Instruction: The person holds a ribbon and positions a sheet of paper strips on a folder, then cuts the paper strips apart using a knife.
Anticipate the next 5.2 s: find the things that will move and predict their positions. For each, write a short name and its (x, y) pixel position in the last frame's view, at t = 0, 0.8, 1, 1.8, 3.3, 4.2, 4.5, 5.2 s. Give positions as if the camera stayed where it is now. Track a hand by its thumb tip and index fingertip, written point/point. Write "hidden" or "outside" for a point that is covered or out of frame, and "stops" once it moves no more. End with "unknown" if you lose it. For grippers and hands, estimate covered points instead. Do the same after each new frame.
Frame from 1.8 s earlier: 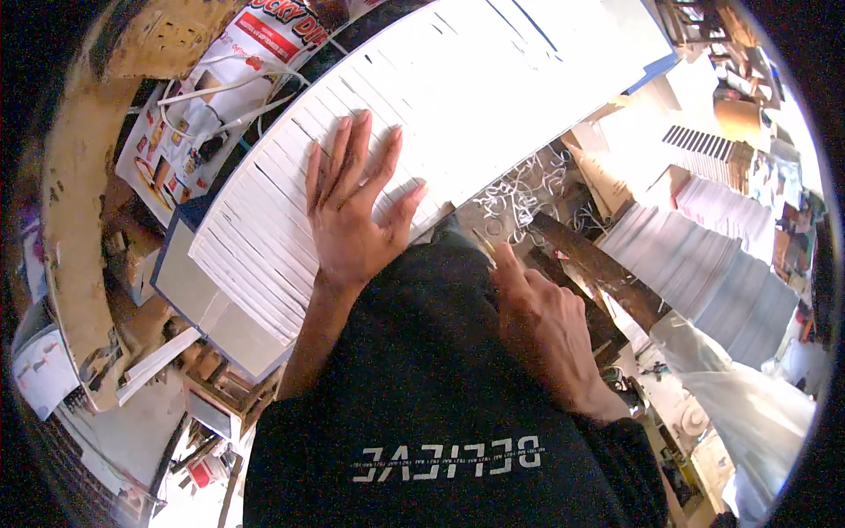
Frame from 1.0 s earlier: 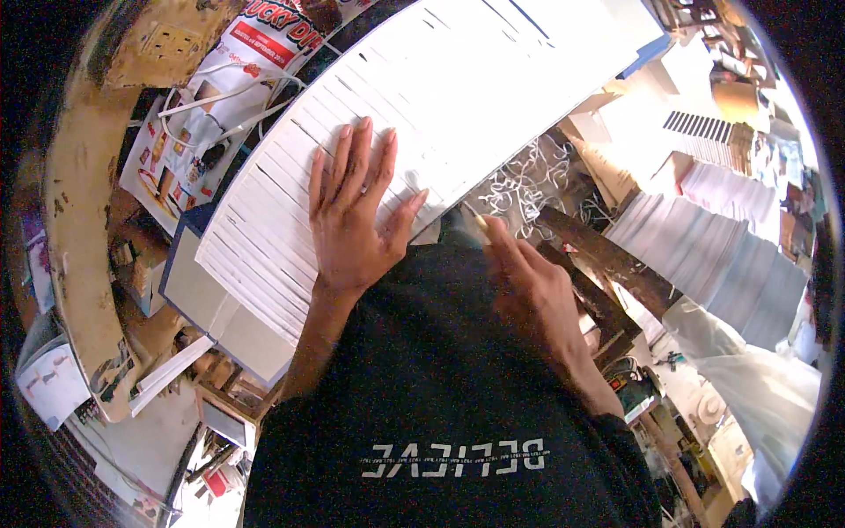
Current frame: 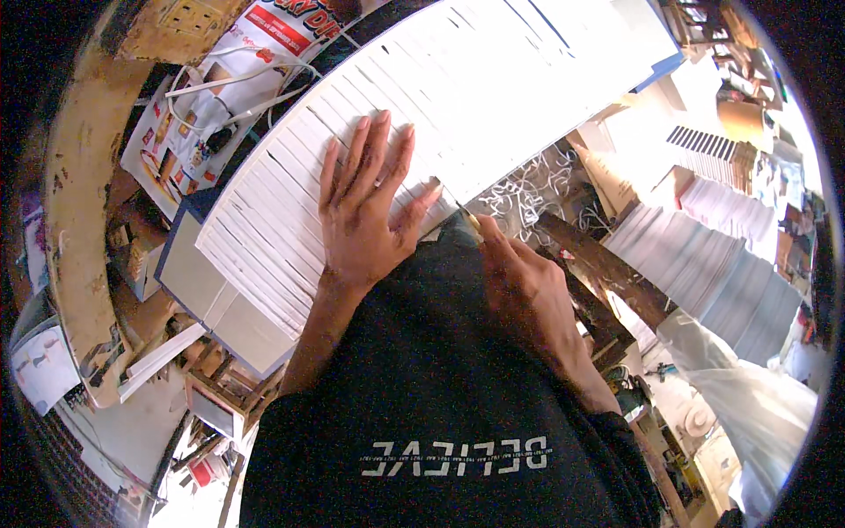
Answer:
small knife with a pale yellow handle: (471, 219) (488, 223) (465, 226) (473, 243) (459, 243) (450, 238) (453, 241) (461, 256)
right hand: (487, 257)/(482, 220) (511, 272)/(499, 231) (485, 266)/(471, 228) (497, 289)/(484, 247) (472, 281)/(467, 241) (464, 280)/(457, 239) (471, 284)/(463, 241) (474, 295)/(468, 256)

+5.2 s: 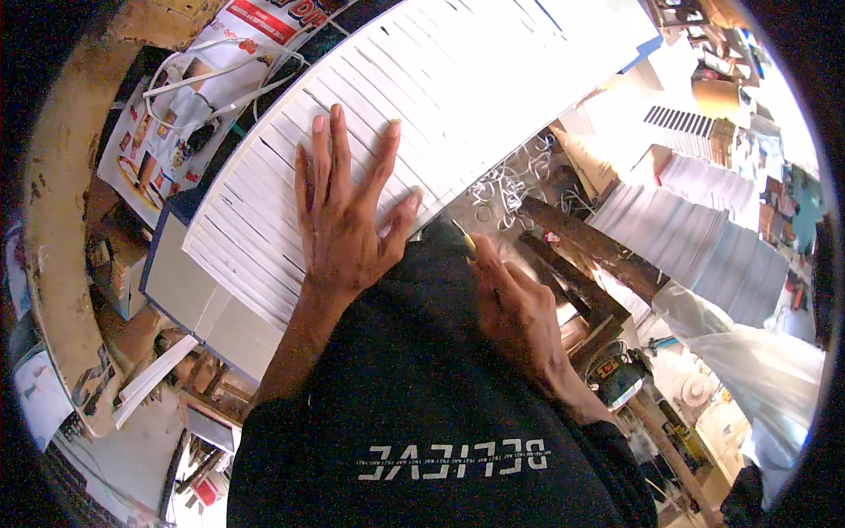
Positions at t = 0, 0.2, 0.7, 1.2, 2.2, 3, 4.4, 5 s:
small knife with a pale yellow handle: (466, 238) (466, 236) (464, 240) (494, 233) (465, 221) (451, 216) (482, 265) (447, 230)
right hand: (482, 278)/(474, 237) (483, 275)/(473, 234) (479, 286)/(474, 240) (496, 267)/(500, 226) (480, 244)/(475, 196) (461, 252)/(445, 198) (490, 297)/(493, 265) (460, 266)/(450, 227)

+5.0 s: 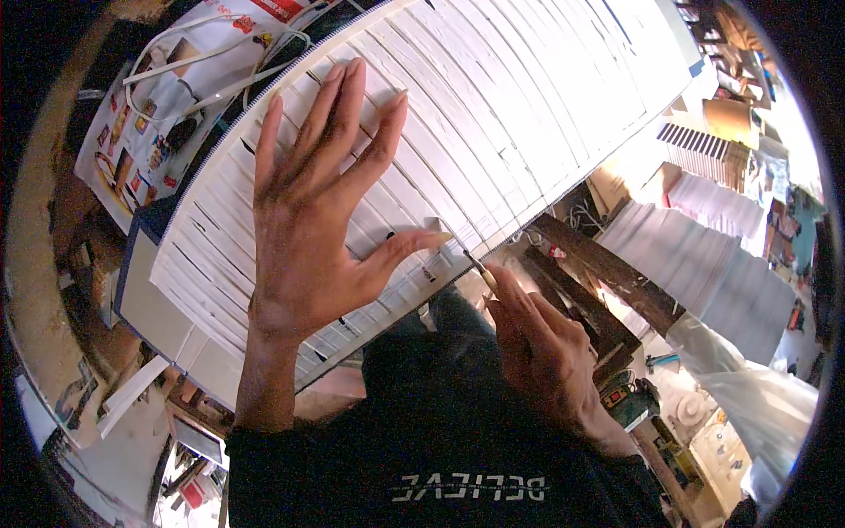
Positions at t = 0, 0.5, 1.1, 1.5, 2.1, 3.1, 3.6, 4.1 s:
small knife with a pale yellow handle: (483, 272) (484, 270) (484, 270) (507, 273) (567, 307) (511, 247) (292, 182) (465, 260)
left hand: (427, 232)/(399, 97) (431, 231)/(402, 96) (433, 227)/(404, 95) (446, 227)/(414, 100) outside/(586, 386) (403, 241)/(379, 162) (341, 219)/(333, 124) (388, 209)/(362, 124)
right hand: (496, 317)/(489, 269) (495, 319)/(488, 271) (499, 326)/(493, 264) (525, 330)/(510, 278) (579, 340)/(575, 312) (519, 296)/(515, 265) (318, 274)/(366, 132) (455, 325)/(459, 296)

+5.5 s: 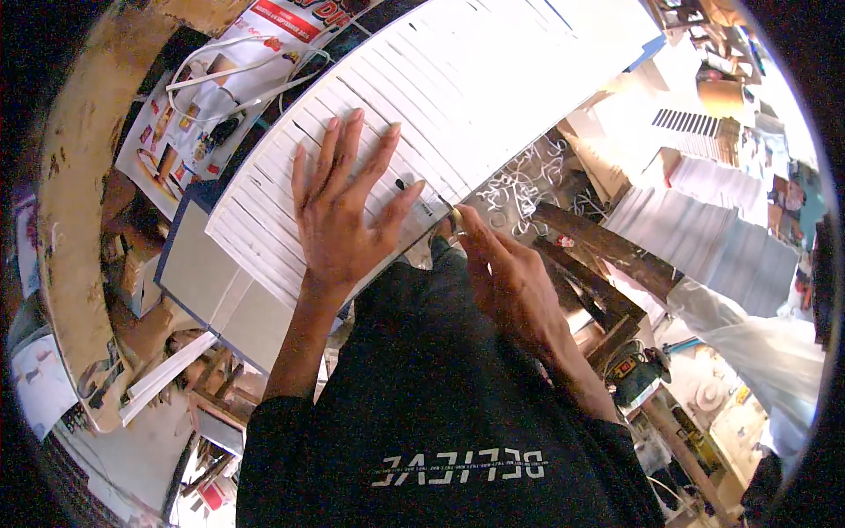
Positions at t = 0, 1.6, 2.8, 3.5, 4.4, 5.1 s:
small knife with a pale yellow handle: (453, 211) (470, 219) (506, 277) (440, 233) (443, 233) (447, 242)
left hand: (414, 184)/(396, 126) (410, 196)/(388, 133) (400, 199)/(380, 137) (398, 204)/(380, 147) unknown
right hand: (466, 252)/(459, 210) (488, 255)/(485, 227) (516, 312)/(522, 292) (456, 269)/(450, 238) (461, 269)/(449, 233) (465, 279)/(465, 261)

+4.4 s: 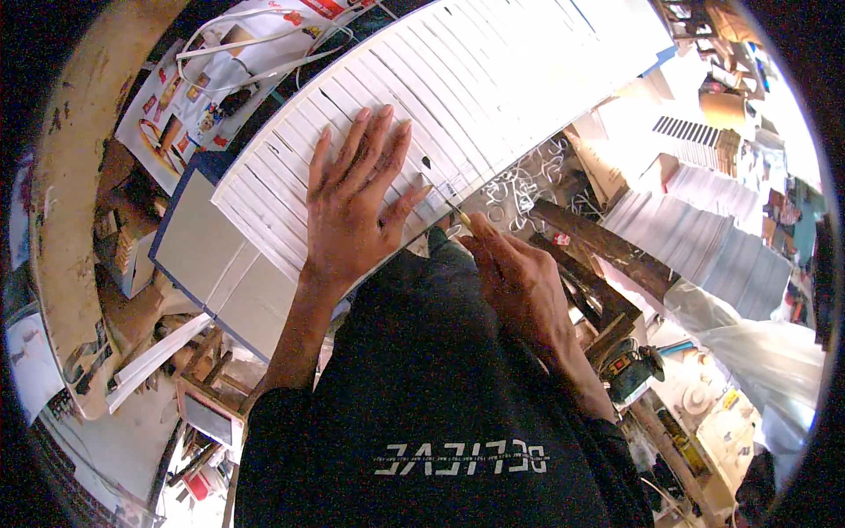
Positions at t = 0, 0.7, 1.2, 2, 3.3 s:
small knife with a pale yellow handle: (461, 215) (465, 224) (465, 221) (447, 222) (462, 242)
right hand: (477, 252)/(468, 216) (482, 263)/(482, 245) (479, 267)/(476, 228) (460, 259)/(455, 224) (479, 286)/(475, 252)

